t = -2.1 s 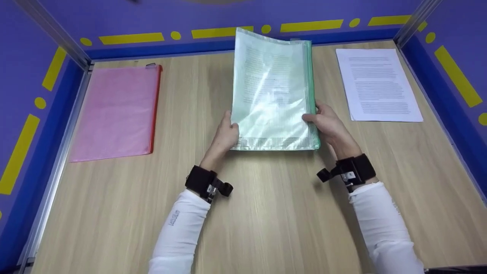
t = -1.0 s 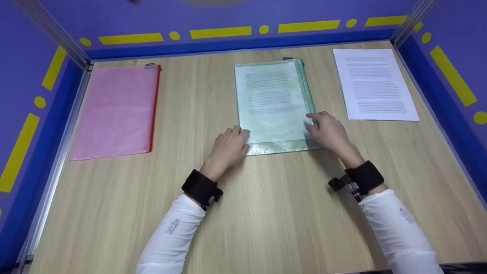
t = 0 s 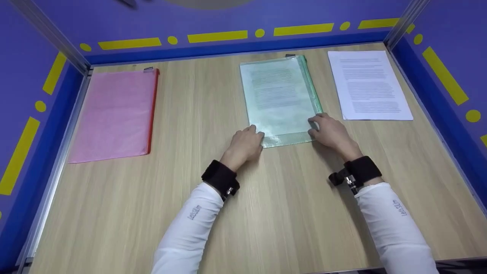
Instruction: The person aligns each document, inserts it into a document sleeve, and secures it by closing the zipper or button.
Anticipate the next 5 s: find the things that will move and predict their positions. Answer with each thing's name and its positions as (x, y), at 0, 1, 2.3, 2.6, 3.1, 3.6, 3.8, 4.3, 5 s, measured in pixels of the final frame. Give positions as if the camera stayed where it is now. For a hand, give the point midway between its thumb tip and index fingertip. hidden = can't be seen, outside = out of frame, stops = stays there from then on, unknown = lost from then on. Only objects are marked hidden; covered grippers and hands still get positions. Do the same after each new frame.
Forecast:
green zipper sleeve with document: (282, 99) (298, 93) stops
pink sleeve with red zipper: (116, 113) (116, 113) (116, 113) (116, 113) (116, 113) (117, 113) (124, 115) (148, 115) (156, 114)
left hand: (264, 144) (281, 137) (262, 137) (242, 135) (190, 141) (156, 143) (166, 143) (197, 142) (184, 148)
right hand: (313, 128) (328, 123) (312, 114) (298, 115) (280, 117) (274, 117) (270, 119) (267, 122) (267, 122)

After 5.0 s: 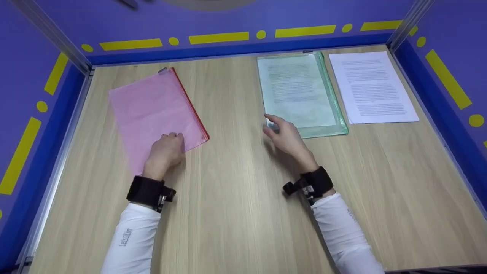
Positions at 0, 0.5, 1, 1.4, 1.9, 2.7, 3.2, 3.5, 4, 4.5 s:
pink sleeve with red zipper: (156, 116) (159, 117) (163, 114) (173, 112) (190, 111) (213, 113) (222, 118) (229, 126) (234, 131) (234, 130)
left hand: (184, 149) (186, 149) (194, 141) (212, 128) (229, 127) (253, 138) (249, 136) (231, 129) (213, 130) (211, 137)
right hand: (267, 124) (268, 124) (268, 124) (268, 121) (271, 115) (261, 117) (266, 115) (274, 113) (278, 115) (279, 115)

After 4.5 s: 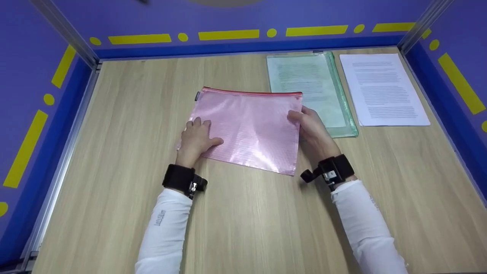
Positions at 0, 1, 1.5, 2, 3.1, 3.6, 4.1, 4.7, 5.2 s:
pink sleeve with red zipper: (243, 129) (249, 131) (251, 129) (254, 129) (263, 133) (266, 134) (264, 133) (257, 125) (261, 126)
left hand: (219, 135) (214, 133) (208, 119) (205, 112) (219, 119) (220, 114) (218, 113) (219, 108) (224, 110)
right hand: (289, 114) (294, 123) (293, 120) (296, 119) (309, 101) (312, 100) (312, 95) (294, 108) (265, 118)

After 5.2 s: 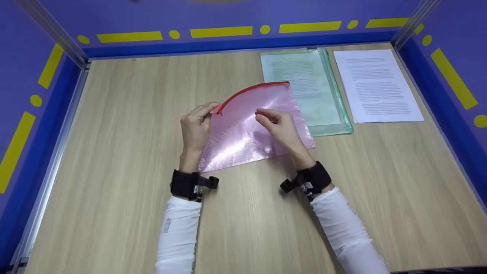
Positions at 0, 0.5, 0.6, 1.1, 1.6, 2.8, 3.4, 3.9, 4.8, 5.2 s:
left hand: (217, 109) (217, 112) (218, 112) (221, 113) (224, 113) (226, 114) (227, 114) (226, 114) (221, 113) (220, 112)
right hand: (259, 117) (235, 125) (231, 124) (227, 122) (228, 122) (235, 115) (247, 106) (258, 101) (285, 95) (296, 95)

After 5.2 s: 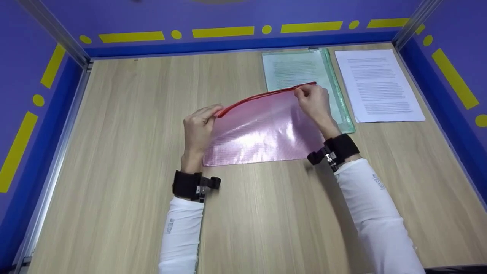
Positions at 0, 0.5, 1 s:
right hand: (298, 94) (312, 95) (317, 95)

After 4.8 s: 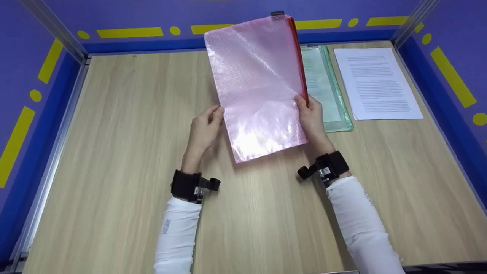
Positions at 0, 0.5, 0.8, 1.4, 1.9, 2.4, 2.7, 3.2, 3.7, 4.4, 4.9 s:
pink sleeve with red zipper: hidden (250, 83) (238, 88) (232, 108) (228, 109) (228, 109) (227, 109) (220, 105) (215, 100) stops

